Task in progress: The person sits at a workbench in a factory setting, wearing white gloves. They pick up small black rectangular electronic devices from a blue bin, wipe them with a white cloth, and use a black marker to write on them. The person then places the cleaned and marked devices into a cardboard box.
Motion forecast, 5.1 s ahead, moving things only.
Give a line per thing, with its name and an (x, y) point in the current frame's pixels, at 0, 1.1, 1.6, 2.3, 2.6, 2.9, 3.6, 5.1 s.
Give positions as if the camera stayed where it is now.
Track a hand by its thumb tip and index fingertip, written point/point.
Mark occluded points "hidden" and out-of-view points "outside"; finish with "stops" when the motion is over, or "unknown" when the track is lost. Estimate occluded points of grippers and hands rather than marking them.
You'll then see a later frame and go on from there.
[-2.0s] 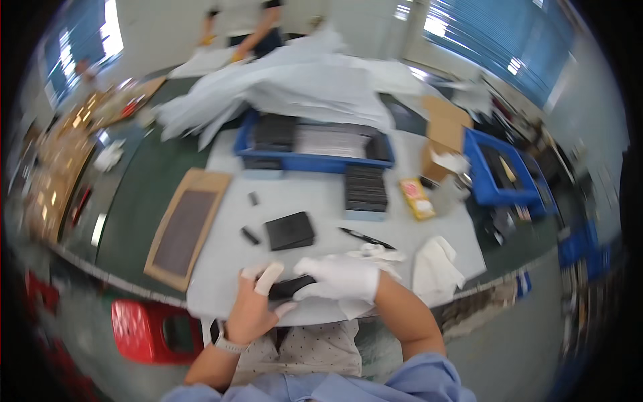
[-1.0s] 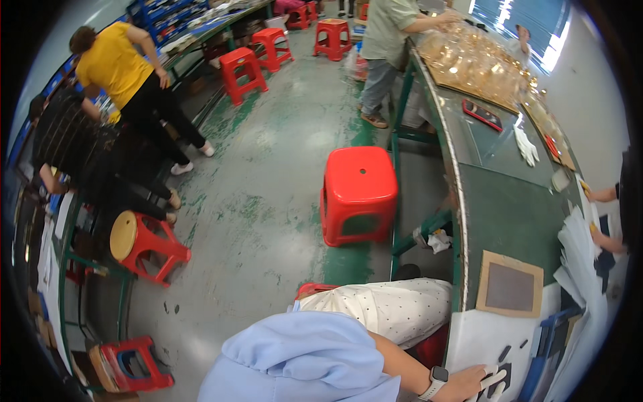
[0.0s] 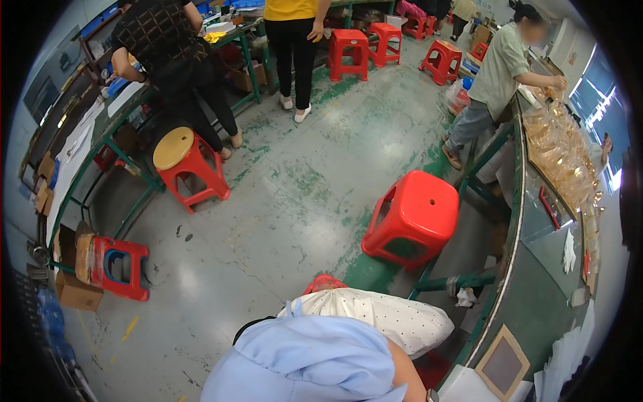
left hand: outside outside/(460, 385) (443, 386)/(463, 368) (440, 340)/(456, 324) (442, 354)/(460, 338) (444, 347)/(460, 330) outside outside

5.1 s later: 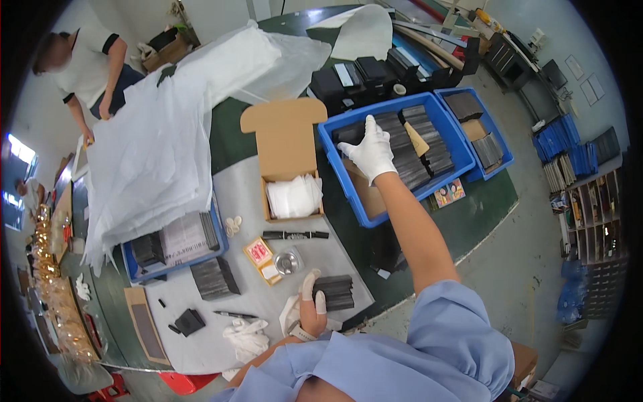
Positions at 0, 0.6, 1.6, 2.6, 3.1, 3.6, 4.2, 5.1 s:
right hand: (344, 149)/(374, 119) (333, 148)/(373, 118) (333, 152)/(376, 120) (330, 146)/(370, 119) (328, 141)/(368, 118) (328, 134)/(369, 116) (364, 170)/(364, 160) (358, 158)/(355, 158)

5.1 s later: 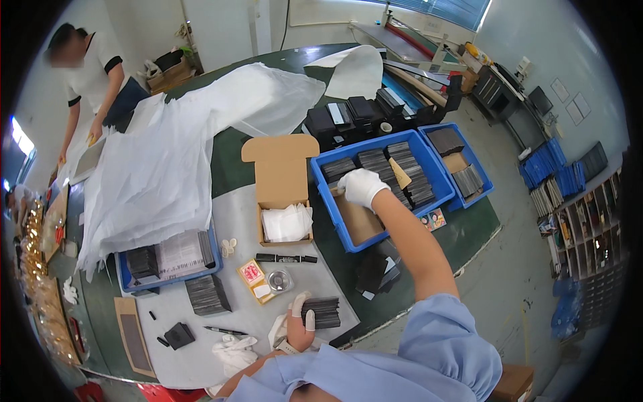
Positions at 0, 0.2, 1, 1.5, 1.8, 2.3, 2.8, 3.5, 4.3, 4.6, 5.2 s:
stack of black cards: (321, 313) (322, 313) (315, 314) (312, 310) (343, 292) (350, 188) (349, 192) (351, 192) hidden hidden hidden
tan paper tag: (336, 188) (349, 182) (410, 163) stops
left hand: (311, 313)/(305, 296) (312, 313)/(304, 295) (313, 312)/(300, 292) (283, 331)/(271, 317) (288, 329)/(279, 318) (291, 329)/(283, 321) (293, 334)/(284, 324) (293, 331)/(284, 321) (302, 321)/(294, 309) (252, 320)/(237, 303) unknown
right hand: (346, 191)/(343, 191) (358, 178)/(353, 177) (322, 321)/(306, 285) (321, 320)/(307, 284) (343, 318)/(338, 264) (366, 196)/(341, 162) (357, 202)/(337, 163) (359, 207)/(357, 168) (350, 173)/(342, 153) (342, 167)/(337, 154) (140, 254)/(135, 224)

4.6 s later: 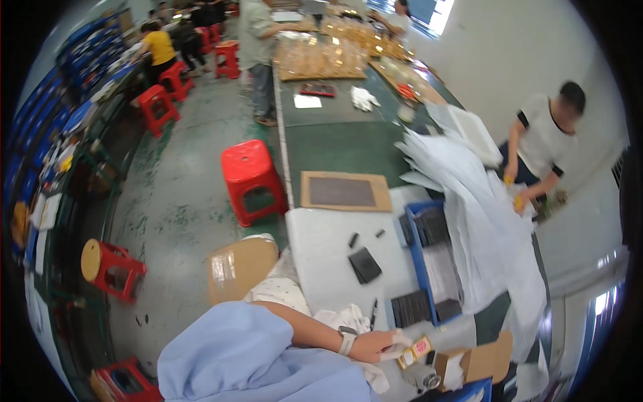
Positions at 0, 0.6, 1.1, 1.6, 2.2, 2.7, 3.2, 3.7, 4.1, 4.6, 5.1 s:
left hand: (396, 356)/(409, 342) (241, 202)/(531, 112) (250, 162)/(466, 108) (305, 117)/(378, 140) (353, 270)/(381, 254) (350, 277)/(382, 254) (343, 274)/(378, 255) (346, 271)/(376, 252) stops
right hand: (473, 396)/(481, 390) (491, 288)/(504, 277) (485, 298)/(503, 297) outside (364, 321)/(377, 319) (402, 272)/(410, 268) (402, 274)/(408, 273) (403, 275)/(409, 273) (403, 275)/(409, 273) (405, 278)/(410, 275) (405, 275)/(405, 272)

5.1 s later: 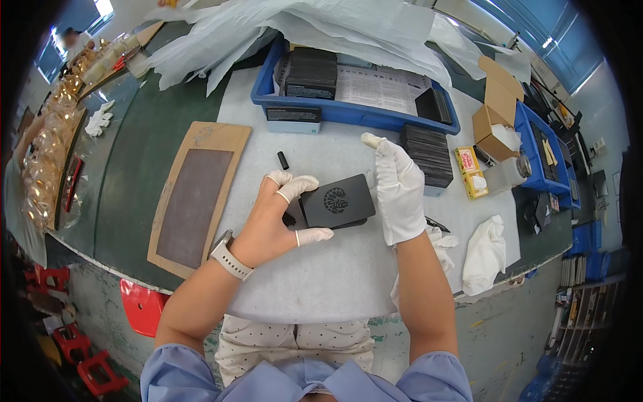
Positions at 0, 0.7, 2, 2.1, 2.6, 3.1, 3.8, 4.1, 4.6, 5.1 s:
black card with round emblem: (337, 201) (338, 203) (336, 277) stops
left hand: (326, 241)/(314, 187) (326, 240)/(317, 189) (326, 308)/(304, 247) (325, 307)/(304, 246) (325, 305)/(298, 246) (323, 305)/(296, 249) (324, 270)/(298, 211) (326, 242)/(310, 190) (329, 242)/(311, 189) (333, 241)/(313, 188)
right hand: (378, 147)/(364, 146) (369, 151)/(364, 150) (371, 141)/(363, 142) (370, 141)/(363, 142) (368, 142)/(360, 145) (369, 141)/(362, 145) (370, 145)/(363, 143) (370, 145)/(364, 142) (372, 145)/(363, 144) (357, 161)/(358, 141)

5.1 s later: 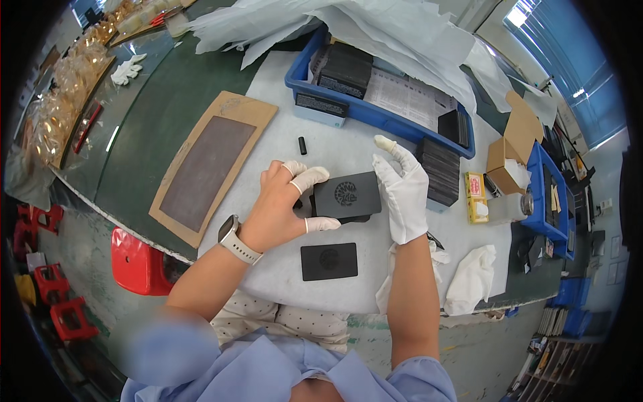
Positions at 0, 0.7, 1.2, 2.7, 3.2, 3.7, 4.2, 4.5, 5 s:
black card with round emblem: (347, 196) (348, 199) (345, 199) (343, 196) (338, 191) (323, 261) stops
black card with round emblem: hidden hidden hidden hidden (345, 175) (346, 183) (343, 187) stops
left hand: (333, 231)/(325, 177) (332, 232)/(325, 181) (329, 227)/(320, 184) (332, 230)/(317, 183) (326, 229)/(307, 185) (318, 267)/(304, 199) (324, 225)/(315, 163) (325, 227)/(317, 164) (328, 228)/(321, 167)
right hand: (372, 161)/(377, 143) (372, 163)/(381, 142) (371, 163)/(378, 143) (372, 166)/(371, 143) (377, 160)/(385, 137) (377, 159)/(387, 135) (373, 162)/(383, 138) (376, 163)/(386, 139) (367, 170)/(374, 145)

